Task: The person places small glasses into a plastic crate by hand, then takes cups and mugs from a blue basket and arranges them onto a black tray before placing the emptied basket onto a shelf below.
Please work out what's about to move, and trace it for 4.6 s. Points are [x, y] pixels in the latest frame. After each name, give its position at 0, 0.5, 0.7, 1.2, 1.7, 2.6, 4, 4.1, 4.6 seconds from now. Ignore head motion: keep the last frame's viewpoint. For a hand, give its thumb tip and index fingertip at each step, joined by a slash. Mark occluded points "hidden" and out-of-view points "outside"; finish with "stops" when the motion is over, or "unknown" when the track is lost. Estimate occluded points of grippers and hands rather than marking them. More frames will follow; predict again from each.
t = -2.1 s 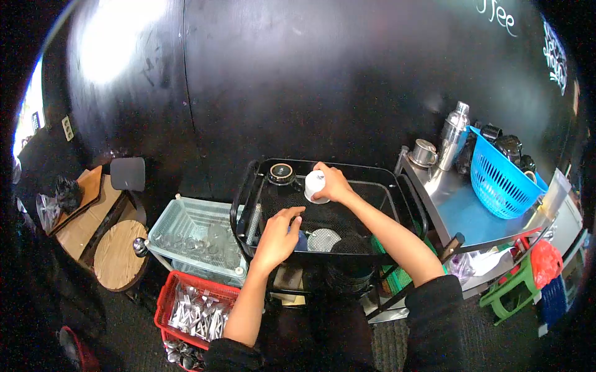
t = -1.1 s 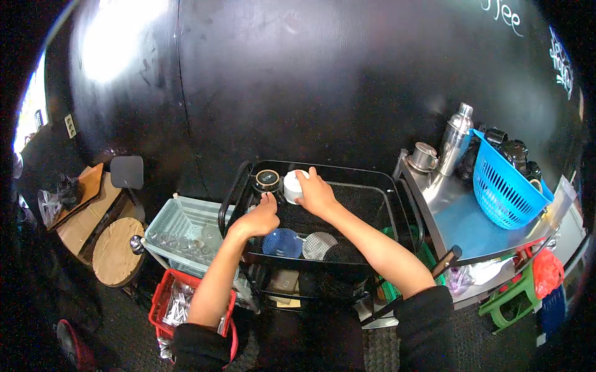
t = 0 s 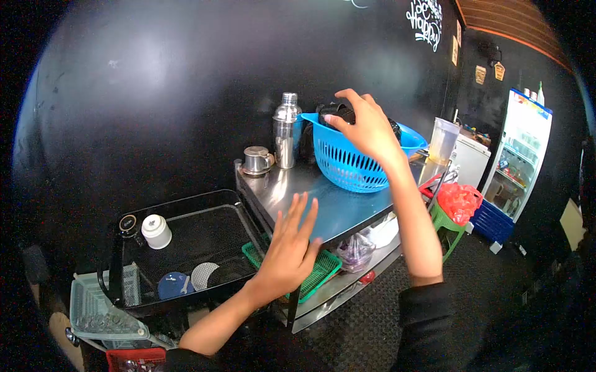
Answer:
small black cup: [337, 115] [347, 120] [351, 91] [182, 181] [185, 223] stops
small clear glass: hidden hidden hidden hidden hidden hidden [335, 105] [335, 104] [334, 78]
left hand: [319, 238]/[313, 198] [311, 245]/[326, 215] [310, 245]/[327, 216] [241, 274]/[233, 242] [204, 274]/[195, 258] [201, 271]/[196, 258] [313, 245]/[325, 233] [313, 244]/[325, 233] [313, 236]/[324, 231]
right hand: [328, 120]/[342, 94] [339, 108]/[337, 96] [346, 77]/[348, 68] [173, 184]/[178, 158] [176, 211]/[182, 213] [154, 206]/[163, 156] [326, 107]/[337, 111] [324, 106]/[336, 110] [327, 68]/[326, 74]

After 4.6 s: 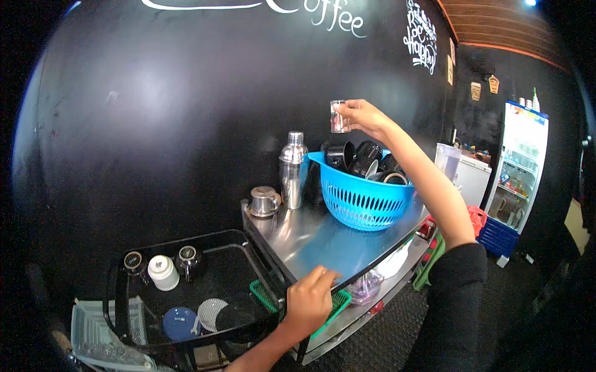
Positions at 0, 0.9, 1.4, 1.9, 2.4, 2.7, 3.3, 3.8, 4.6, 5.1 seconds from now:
small clear glass: [340, 116] [125, 320] [84, 325] [107, 339] hidden hidden hidden hidden hidden hidden
black mug: [369, 153] [369, 153] [369, 153] [369, 153] [369, 153] [369, 153] [369, 153] [367, 150] [378, 126] [245, 216]
left hand: [326, 280]/[337, 275] [139, 336]/[126, 318] [94, 327]/[84, 320] [115, 345]/[107, 332] [90, 304]/[83, 278] [207, 290]/[205, 261] [323, 275]/[341, 247] [320, 282]/[347, 252] [319, 282]/[348, 260] [282, 300]/[242, 253]
right hand: [333, 106]/[332, 112] [135, 333]/[126, 308] [142, 348]/[140, 334] [141, 350]/[137, 335] [146, 348]/[145, 340] [246, 319]/[245, 311] [373, 148]/[379, 137] [358, 156]/[365, 150] [369, 129]/[381, 113] [248, 248]/[236, 187]

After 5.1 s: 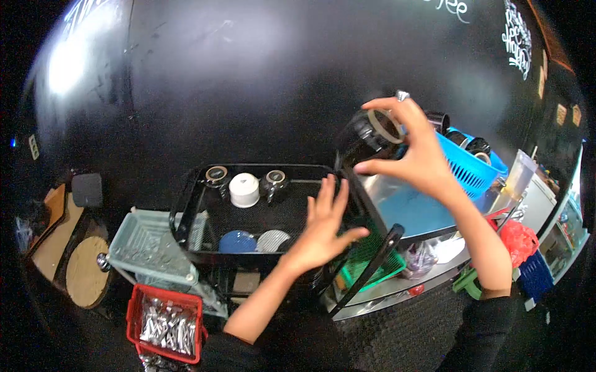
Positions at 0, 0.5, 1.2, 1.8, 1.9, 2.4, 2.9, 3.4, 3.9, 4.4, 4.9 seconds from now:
black mug: [371, 137] [307, 192] [305, 188] [305, 181] stops
black mug: [438, 122] [438, 122] [438, 122] [438, 122] [438, 122] [437, 125] [434, 123] [442, 109] [408, 109] [308, 209] [321, 212]
left hand: [363, 234]/[342, 179] [284, 236]/[270, 208] [284, 229]/[265, 203] [281, 228]/[270, 208] [282, 229]/[271, 209] [420, 231]/[429, 202] [404, 228]/[425, 219] [403, 227]/[425, 218] [401, 237]/[386, 189] [299, 203]/[298, 192] [332, 222]/[318, 201]
right hand: [364, 166]/[371, 109] [288, 207]/[314, 181] [295, 199]/[317, 174] [294, 188]/[304, 178] [300, 195]/[307, 180] [431, 110]/[437, 99] [432, 129]/[435, 111] [435, 110]/[440, 94] [419, 109]/[419, 91] [305, 221]/[318, 194] [323, 246]/[325, 241]

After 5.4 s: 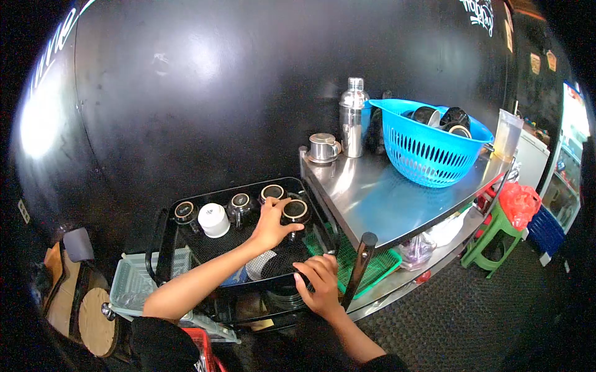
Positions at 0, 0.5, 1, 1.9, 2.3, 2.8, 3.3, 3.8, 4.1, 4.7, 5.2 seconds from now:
blue plastic basket: [431, 151] [431, 151] [431, 151] [418, 166] [411, 166] stops
black mug: [455, 117] [455, 117] [455, 117] [455, 117] [455, 117] [447, 125] [446, 122] [450, 81] [405, 68] [255, 223] [256, 220]
left hand: [302, 230]/[291, 200] [294, 223]/[288, 195] [403, 228]/[399, 191] [375, 228]/[392, 172] [374, 229]/[407, 172] [374, 229]/[410, 174] [375, 229]/[410, 176] [375, 228]/[408, 181] [353, 268]/[365, 234] [235, 257]/[234, 251] [242, 262]/[238, 253]
right hand: [295, 276]/[296, 264] [294, 280]/[294, 263] [470, 109]/[473, 104] [458, 136]/[471, 164] [462, 95]/[467, 105] [428, 121]/[442, 111] [442, 129]/[444, 108] [437, 90]/[460, 60] [385, 100]/[418, 11] [248, 243]/[256, 211] [247, 235]/[258, 208]

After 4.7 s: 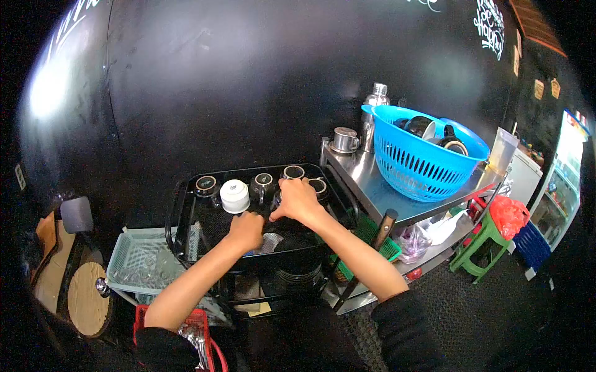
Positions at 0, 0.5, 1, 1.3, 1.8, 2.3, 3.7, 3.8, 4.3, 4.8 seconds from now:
small black cup: [421, 127] [421, 127] [421, 127] [421, 127] [417, 128] [422, 108] [244, 219] [244, 219] [250, 213] [250, 213]
left hand: [256, 232]/[255, 226] [262, 238]/[258, 229] [272, 230]/[269, 212] [321, 206]/[329, 192] [394, 236]/[405, 226] [398, 235]/[404, 227] [224, 222]/[231, 212] [224, 223]/[231, 212] [238, 221]/[235, 207] [395, 234]/[395, 195]
right hand: [274, 218]/[284, 189] [270, 212]/[283, 187] [287, 222]/[285, 197] [395, 183]/[401, 158] [418, 138]/[408, 121] [417, 114]/[419, 98] [254, 237]/[243, 203] [254, 238]/[239, 202] [267, 237]/[260, 201] [433, 131]/[438, 123]

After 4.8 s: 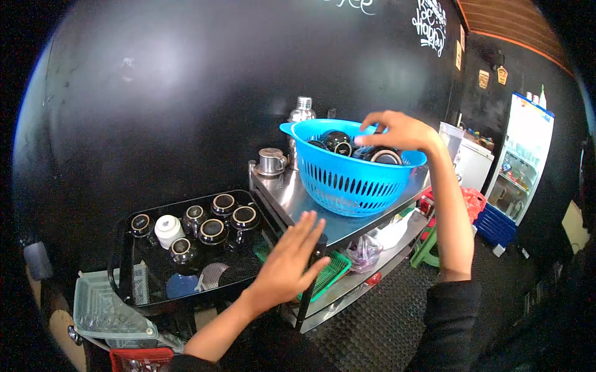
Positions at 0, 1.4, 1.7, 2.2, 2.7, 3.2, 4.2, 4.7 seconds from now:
black mug: [384, 156] [166, 212] [152, 260] [155, 266] [154, 255] stops
blue cup: hidden [369, 152] [369, 152] [369, 152] [369, 152] [369, 152] [373, 155] [353, 89]
left hand: [327, 259]/[320, 219] [117, 227]/[100, 205] [107, 240]/[104, 226] [113, 249]/[102, 232] [114, 249]/[111, 233] [129, 249]/[132, 243] [330, 246]/[344, 238] [317, 253]/[339, 234]
right hand: [358, 142]/[366, 132] [158, 237]/[158, 179] [137, 273]/[142, 247] [144, 279]/[142, 258] [150, 266]/[141, 253] [168, 273]/[155, 244] [379, 171]/[360, 150] [341, 109]/[363, 59]

